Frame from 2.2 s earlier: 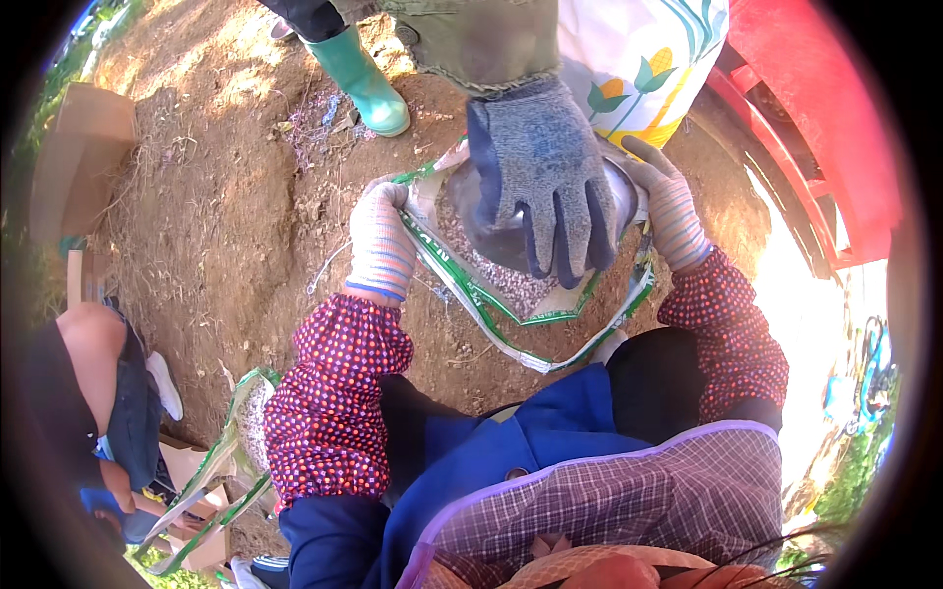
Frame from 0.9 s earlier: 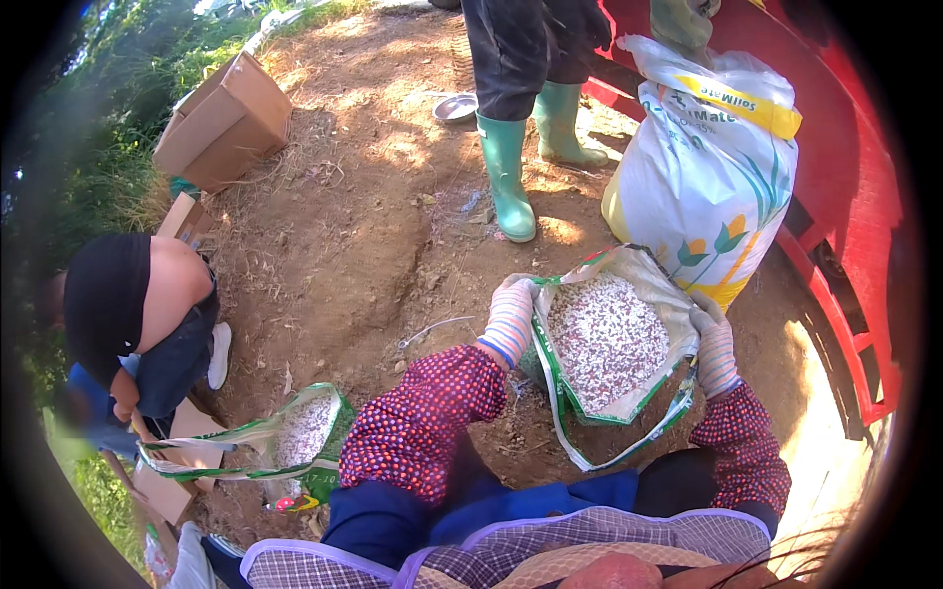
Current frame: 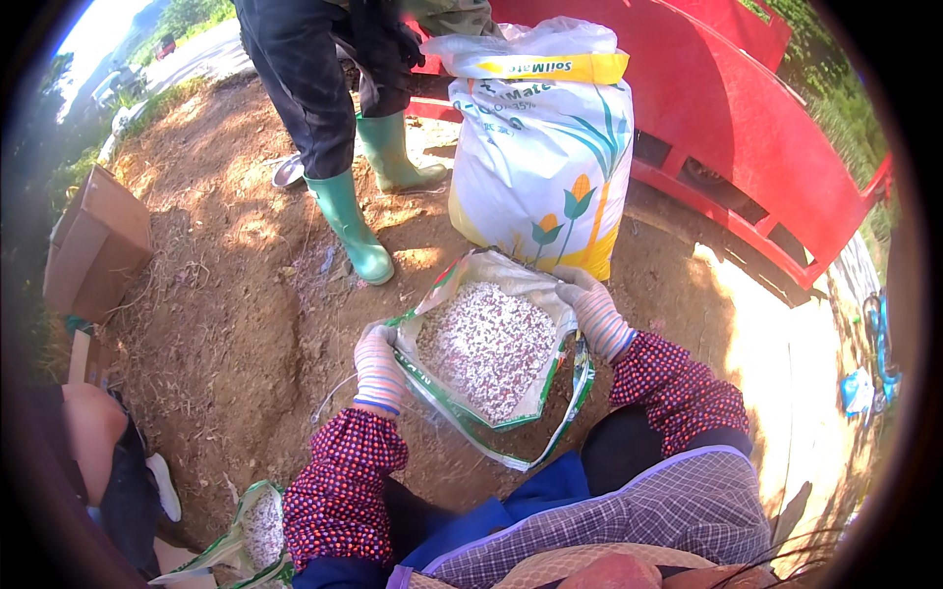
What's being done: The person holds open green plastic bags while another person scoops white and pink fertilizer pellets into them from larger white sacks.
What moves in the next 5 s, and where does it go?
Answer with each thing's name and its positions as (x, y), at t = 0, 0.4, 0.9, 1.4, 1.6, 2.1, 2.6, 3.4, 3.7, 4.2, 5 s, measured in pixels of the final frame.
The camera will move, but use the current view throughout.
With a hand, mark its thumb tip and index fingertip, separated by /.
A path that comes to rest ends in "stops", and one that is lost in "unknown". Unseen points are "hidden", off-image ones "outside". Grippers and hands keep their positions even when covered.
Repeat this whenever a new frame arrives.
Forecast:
green plastic bag of fertilizer pellets: (486, 343) (488, 344) (490, 342) (480, 372) (488, 386) (490, 343) (491, 342) (488, 339) (489, 340) (488, 341) (489, 364)
right hand: (561, 286)/(554, 272) (563, 286)/(555, 273) (570, 272)/(559, 267) (567, 268)/(557, 267) (573, 267)/(561, 263) (572, 265)/(560, 262) (570, 268)/(556, 267) (570, 268)/(553, 272) (567, 269)/(553, 267) (568, 267)/(554, 269) (586, 257)/(562, 267)

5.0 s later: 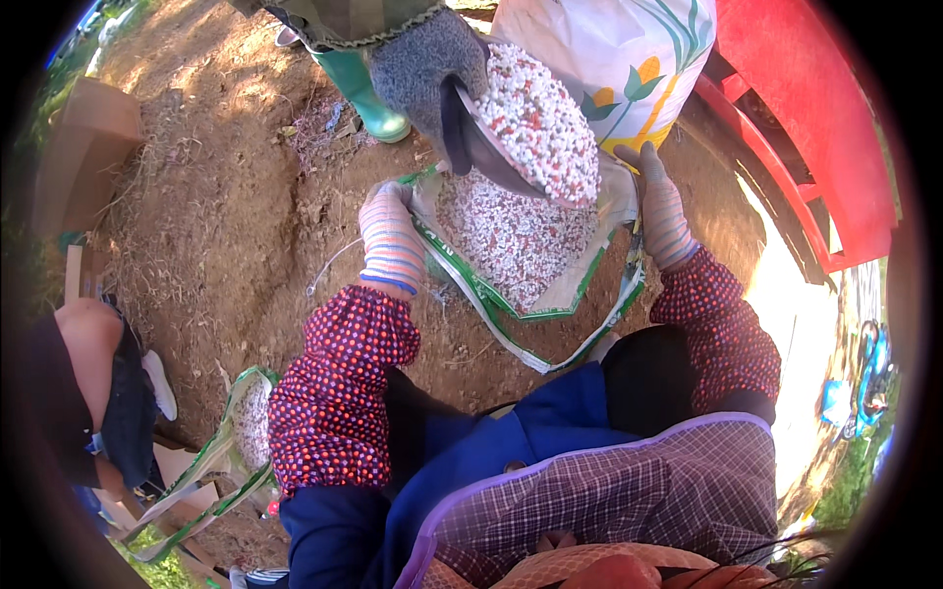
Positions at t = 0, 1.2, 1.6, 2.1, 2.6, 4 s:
green plastic bag of fertilizer pellets: (516, 243) (522, 268) (517, 215) (516, 220) (402, 200) (97, 311)
left hand: (403, 188)/(409, 184) (403, 192)/(408, 183) (402, 193)/(406, 181) (415, 217)/(414, 220) (475, 134)/(505, 136) outside
right hand: (647, 145)/(613, 150) (645, 148)/(614, 152) (645, 141)/(609, 148) (627, 153)/(609, 156) (645, 258)/(594, 345) unknown

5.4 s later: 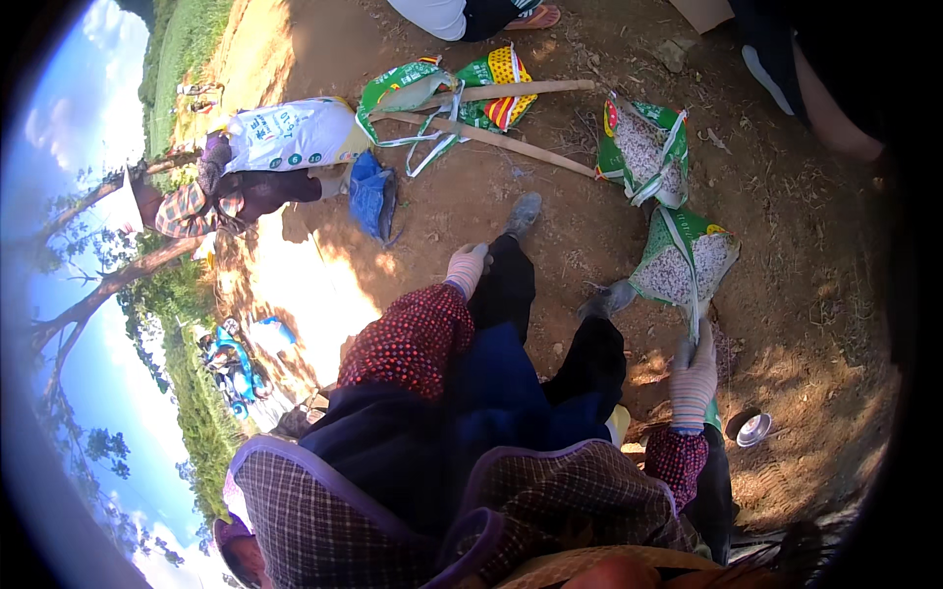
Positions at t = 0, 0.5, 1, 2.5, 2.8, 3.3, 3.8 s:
green plastic bag of fertilizer pellets: (684, 262) (702, 271) (667, 233) stops
empty green plastic bag: (401, 93) (401, 93) (401, 93) (417, 79) (453, 95) (471, 87) (412, 112)
empty green bag with yellow and red pattern: (494, 88) (494, 88) (494, 88) (471, 109) (480, 147) (485, 139) (480, 139)
pair of wooden poles: (494, 121) (494, 121) (494, 121) (460, 162) (449, 161) (462, 197) (506, 218)
left hand: (485, 242)/(490, 246) (398, 174)/(394, 182) (417, 132)/(413, 127) (400, 119)/(402, 127) (418, 134)/(412, 135) (425, 98)/(418, 99) (369, 154)/(361, 156)
right hand: (687, 342)/(705, 320) (589, 268)/(617, 253) (493, 151)/(497, 140) (452, 149)/(457, 144) (460, 191)/(469, 183) (442, 240)/(456, 231) (453, 266)/(470, 258)

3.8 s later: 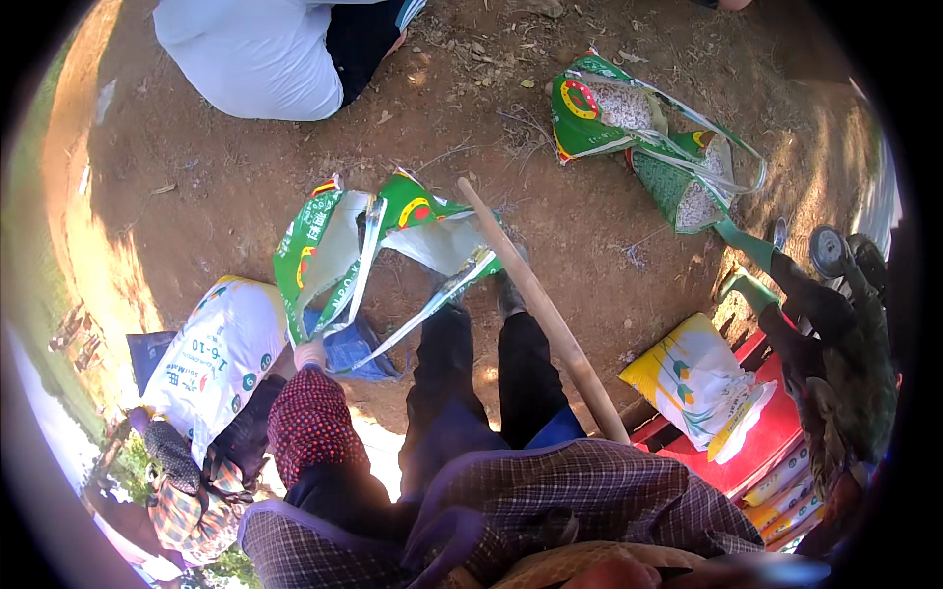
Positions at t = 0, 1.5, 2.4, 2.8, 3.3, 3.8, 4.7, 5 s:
empty green plastic bag: (320, 258) (407, 185) (525, 229) (570, 241) (603, 192) stops
empty green bag with yellow and red pattern: (435, 236) (474, 226) (637, 322) (676, 349) (682, 316) (642, 257) (650, 288) (648, 271)
pair of wooden poles: (548, 314) (536, 144) (652, 213) stops
left hand: (315, 347)/(308, 353) (493, 377)/(492, 364) (570, 329)/(551, 294) (690, 290)/(664, 259) (694, 291)/(693, 272) (657, 267)/(670, 253) (647, 280)/(656, 238) (634, 281)/(646, 253)
right hand: (550, 429)/(554, 399) (530, 221)/(549, 191) (638, 370)/(635, 357) (638, 379)/(645, 371) (651, 376)/(658, 374) (659, 327)/(664, 313) (618, 293)/(620, 282) (601, 282)/(605, 279)

